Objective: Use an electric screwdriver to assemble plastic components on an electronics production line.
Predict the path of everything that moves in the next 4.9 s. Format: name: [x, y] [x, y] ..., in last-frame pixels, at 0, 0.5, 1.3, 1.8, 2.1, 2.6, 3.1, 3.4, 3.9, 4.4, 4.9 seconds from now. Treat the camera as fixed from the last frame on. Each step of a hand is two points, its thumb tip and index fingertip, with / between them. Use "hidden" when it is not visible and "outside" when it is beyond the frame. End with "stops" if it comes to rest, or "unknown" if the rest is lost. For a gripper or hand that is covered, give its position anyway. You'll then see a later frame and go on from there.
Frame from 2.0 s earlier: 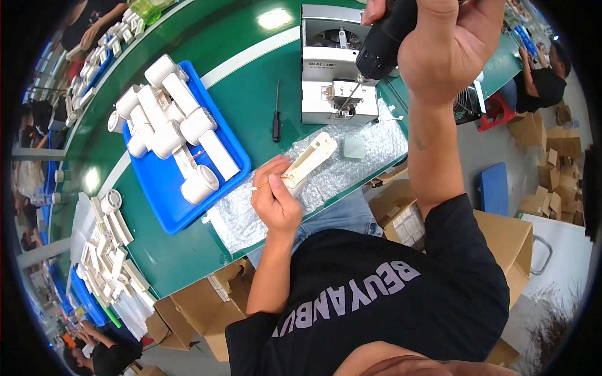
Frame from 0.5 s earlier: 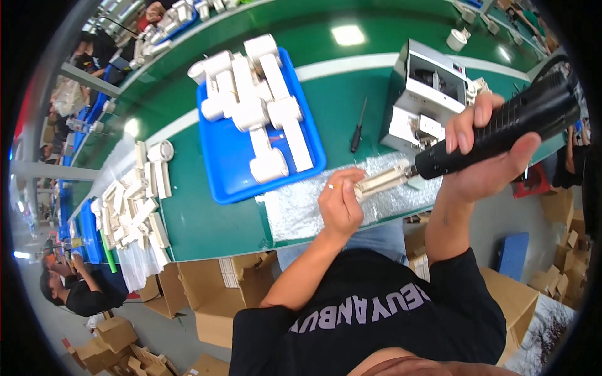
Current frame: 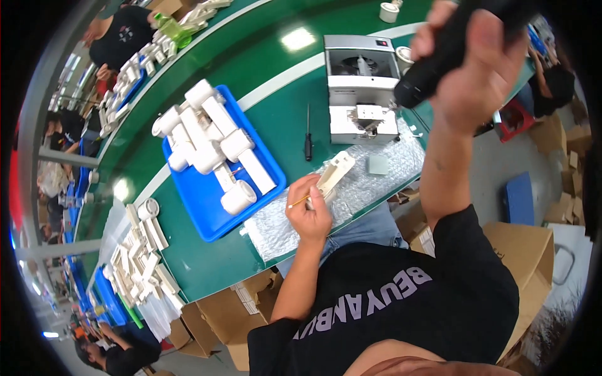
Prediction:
black electric screwdriver: [451, 47] [415, 57] [410, 62] [399, 60] [392, 57] [418, 110] [382, 112] [383, 111] [456, 104] [475, 93] [461, 85]
white handheld fan housing: [329, 179] [332, 183] [332, 182] [332, 182] [333, 182] [338, 181] [338, 184] [337, 186] [335, 170] [272, 49] [281, 47]
white handheld fan housing: [158, 128] [158, 128] [158, 128] [158, 128] [158, 128] [158, 128] [158, 128] [158, 128] [158, 128] [158, 128] [196, 97]
right hand: [508, 24]/[447, 1] [394, 30]/outside [392, 13]/outside [380, 3]/outside outside [493, 57]/[385, 67] [486, 58]/[364, 80] [456, 75]/[364, 85] [527, 94]/[474, 50] [528, 122]/[482, 33] [511, 119]/[467, 32]

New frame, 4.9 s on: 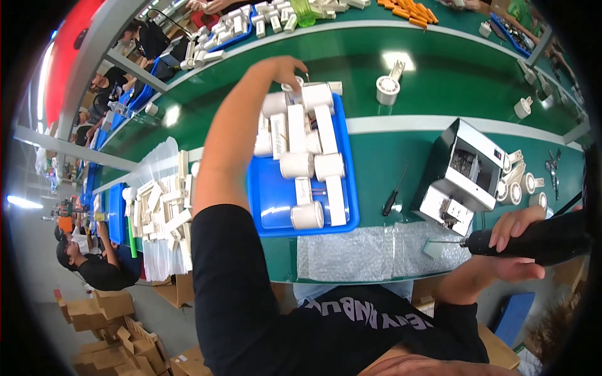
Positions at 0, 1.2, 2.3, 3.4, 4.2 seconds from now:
black electric screwdriver: [531, 240] [527, 227] [554, 236] [507, 243] [505, 232]
white handheld fan housing: [296, 149] [303, 144] [408, 236] [400, 247] [395, 243]
left hand: [298, 88]/[307, 69] [308, 145]/[287, 140] [395, 254]/[392, 234] [375, 241]/[373, 241] [373, 239]/[373, 237]
right hand: [541, 290]/[561, 197] [547, 259]/[526, 200] [579, 246]/[582, 203] [546, 293]/[544, 204] [531, 257]/[515, 197]

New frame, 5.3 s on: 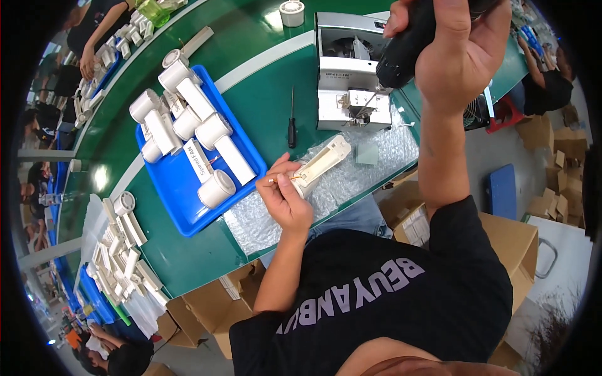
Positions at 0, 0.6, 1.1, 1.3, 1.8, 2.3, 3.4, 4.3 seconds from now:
black electric screwdriver: [414, 42] [420, 95] [388, 117] [396, 116] [419, 47] [434, 71] [400, 101] [492, 93]
white handheld fan housing: [318, 166] [314, 170] [312, 172] [315, 171] [314, 168] [315, 167] [315, 170] [258, 15]
left hand: [284, 175]/[284, 175] [286, 175]/[287, 174] [284, 176]/[286, 175] [287, 173]/[288, 171] [284, 175]/[289, 172] [285, 174]/[292, 173] [287, 174]/[293, 173] [250, 15]/[244, 19]

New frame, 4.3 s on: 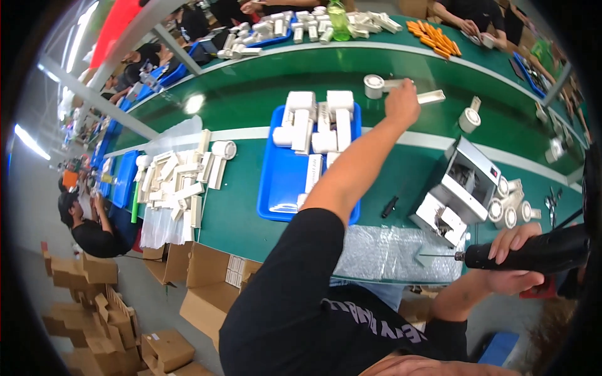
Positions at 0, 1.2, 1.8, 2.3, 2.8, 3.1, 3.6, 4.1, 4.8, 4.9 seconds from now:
black electric screwdriver: [527, 254] [519, 259] [515, 199] [521, 220] [499, 193] [500, 244] [479, 224] [481, 225] [496, 201] [500, 214]
white handheld fan housing: [342, 115] [379, 170] [392, 232] [394, 230] [392, 236] stops
left hand: [410, 90]/[404, 90] [374, 188]/[372, 167] [383, 238]/[382, 231] [383, 234]/[382, 228] [374, 231]/[374, 232] stops
right hand: [539, 284]/[551, 211] [533, 294]/[517, 244] [553, 190]/[570, 165] [543, 228]/[555, 189] [532, 168]/[554, 143] [546, 259]/[531, 203] [526, 276]/[496, 199] [524, 277]/[491, 215] [535, 179]/[539, 154] [544, 221]/[532, 176]

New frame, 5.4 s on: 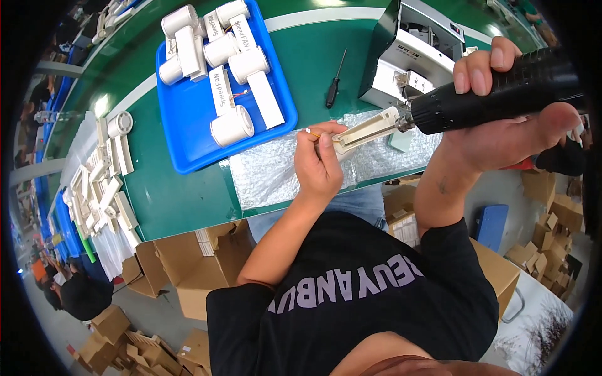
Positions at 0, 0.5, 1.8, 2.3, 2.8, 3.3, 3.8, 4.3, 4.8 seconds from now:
black electric screwdriver: [494, 94] [489, 94] [494, 46] [497, 96] [487, 87] [499, 89] [558, 135] [534, 109] [544, 132]
white handheld fan housing: [359, 134] [360, 136] [351, 133] [358, 133] [360, 133] [365, 132] outside outside outside
white handheld fan housing: [184, 35] [184, 35] [184, 35] [184, 35] [184, 35] [184, 35] [184, 35] [184, 35] [201, 32]
left hand: [327, 134]/[329, 136] [328, 134]/[330, 134] [319, 133]/[326, 135] [325, 134]/[332, 133] [327, 134]/[333, 134] [327, 135]/[331, 135] outside [179, 16]/[155, 28] [211, 66]/[189, 12]
right hand: [577, 173]/[550, 63] [565, 163]/[525, 66] unknown

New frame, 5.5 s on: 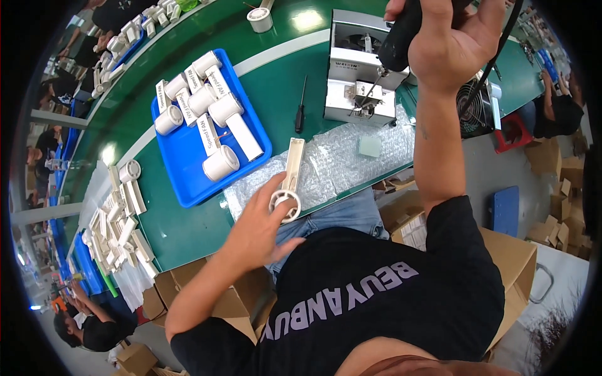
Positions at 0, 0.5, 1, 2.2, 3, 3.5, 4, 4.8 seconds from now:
black electric screwdriver: [406, 33] [420, 24] [432, 86] [389, 96] [439, 36] [431, 49] [390, 87] [457, 96]
white handheld fan housing: [290, 183] [305, 163] [321, 159] [324, 159] [313, 147] [319, 158] [325, 158] [319, 156]
left hand: [296, 228]/[303, 207] [302, 180]/[285, 161] [300, 165]/[296, 163] [294, 167]/[292, 167] [291, 155]/[290, 157] [291, 162]/[292, 162] stops

